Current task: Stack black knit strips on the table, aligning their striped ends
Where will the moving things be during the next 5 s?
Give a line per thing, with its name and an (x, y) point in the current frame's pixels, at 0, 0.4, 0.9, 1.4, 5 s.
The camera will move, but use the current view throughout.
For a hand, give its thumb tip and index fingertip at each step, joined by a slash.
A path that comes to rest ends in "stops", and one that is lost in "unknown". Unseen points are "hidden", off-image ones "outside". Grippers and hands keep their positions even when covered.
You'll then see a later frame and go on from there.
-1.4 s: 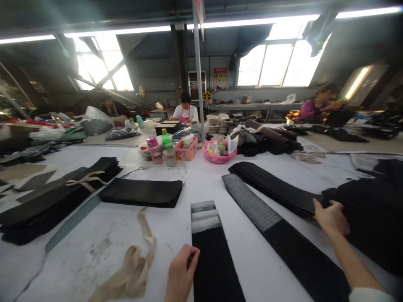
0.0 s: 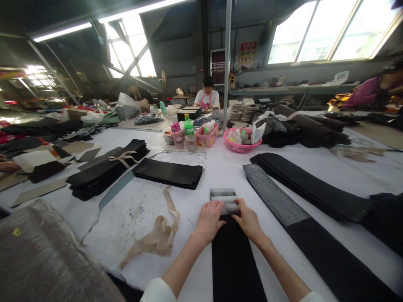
black knit strip with whitish end: (234, 256) (234, 260) (235, 268) (236, 272) (235, 258)
black knit strip: (305, 183) (305, 183) (305, 183) (305, 183) outside
left hand: (224, 222)/(225, 204) (227, 223)/(224, 203) (227, 227)/(224, 206) (225, 225)/(224, 210) (227, 272)/(231, 254)
right hand: (235, 215)/(234, 204) (235, 223)/(233, 220) (239, 226)/(237, 223) (243, 227)/(242, 227) (312, 235)/(311, 237)

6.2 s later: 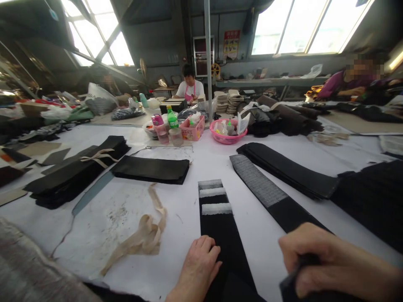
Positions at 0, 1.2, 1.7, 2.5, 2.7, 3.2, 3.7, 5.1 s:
black knit strip: hidden (264, 273) (281, 252) (224, 266) (224, 258) (223, 248) (222, 246) (222, 245)
left hand: (215, 263)/(222, 253) outside/(235, 264) unknown

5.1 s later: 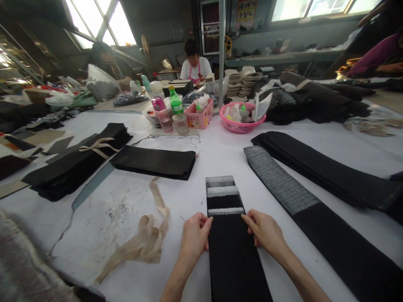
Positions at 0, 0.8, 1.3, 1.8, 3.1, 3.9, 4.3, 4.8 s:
left hand: (212, 216)/(209, 227) (213, 223)/(212, 231) (212, 224)/(212, 229) (212, 224)/(209, 230) (213, 220)/(210, 229) (214, 218)/(210, 228) (213, 219)/(210, 228) (210, 219)/(208, 226)

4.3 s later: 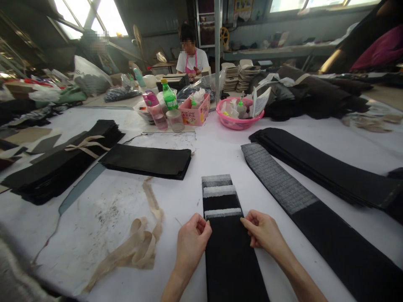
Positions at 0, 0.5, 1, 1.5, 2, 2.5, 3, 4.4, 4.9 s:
black knit strip: (233, 263) (233, 263) (234, 264) (234, 262) (234, 264) (234, 265) (236, 269) (236, 282) (236, 279)
left hand: (209, 221)/(206, 230) (207, 221)/(205, 229) (207, 221)/(206, 229) (209, 220)/(207, 229) (208, 220)/(206, 228) (207, 220)/(206, 228) (208, 221)/(206, 229) (210, 221)/(212, 222) (214, 218)/(219, 213)
right hand: (241, 218)/(248, 228) (240, 217)/(248, 228) (241, 217)/(248, 227) (243, 217)/(248, 227) (242, 217)/(248, 228) (242, 217)/(248, 228) (243, 218)/(249, 224) (231, 216)/(227, 213) (228, 215)/(227, 210)

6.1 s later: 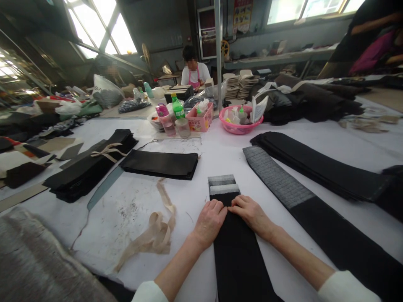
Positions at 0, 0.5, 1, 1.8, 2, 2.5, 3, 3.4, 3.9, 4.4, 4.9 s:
black knit strip: (239, 256) (240, 259) (241, 259) (240, 263) (240, 264) (240, 264) (240, 264) (240, 264) (240, 264) (237, 262) (241, 264)
left hand: (225, 212)/(227, 211) (225, 214)/(227, 211) (223, 216)/(227, 211) (218, 218)/(223, 212) (220, 219)/(228, 211) (220, 220)/(226, 212) (216, 220)/(222, 213) (215, 219)/(221, 212) (212, 223)/(219, 215) (208, 227)/(218, 220) (228, 222)/(236, 211)
right hand: (233, 211)/(229, 211) (233, 213)/(229, 211) (234, 213)/(229, 211) (238, 213)/(234, 212) (238, 213)/(235, 213) (240, 213)/(236, 213) (242, 213)/(238, 213) (243, 213)/(238, 212) (248, 215)/(241, 212) (253, 214)/(246, 211) (246, 215)/(238, 210)

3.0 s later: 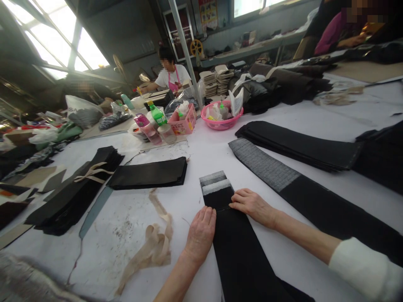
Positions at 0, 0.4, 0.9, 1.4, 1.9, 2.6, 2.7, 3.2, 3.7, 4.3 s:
left hand: (211, 219)/(216, 210) (210, 219)/(215, 210) (208, 222)/(213, 213) (204, 227)/(213, 218) (222, 218)/(229, 206) (223, 218)/(230, 205) (223, 218)/(231, 205) (227, 215)/(234, 203) (225, 218)/(229, 206) (205, 230)/(209, 221)
right hand: (234, 207)/(231, 207) (235, 206)/(231, 207) (240, 207)/(233, 206) (244, 205)/(237, 204) (238, 207)/(231, 205) (242, 204)/(235, 204) (242, 205)/(234, 204) (243, 206)/(237, 204) (243, 207)/(230, 203) (246, 205)/(233, 200)

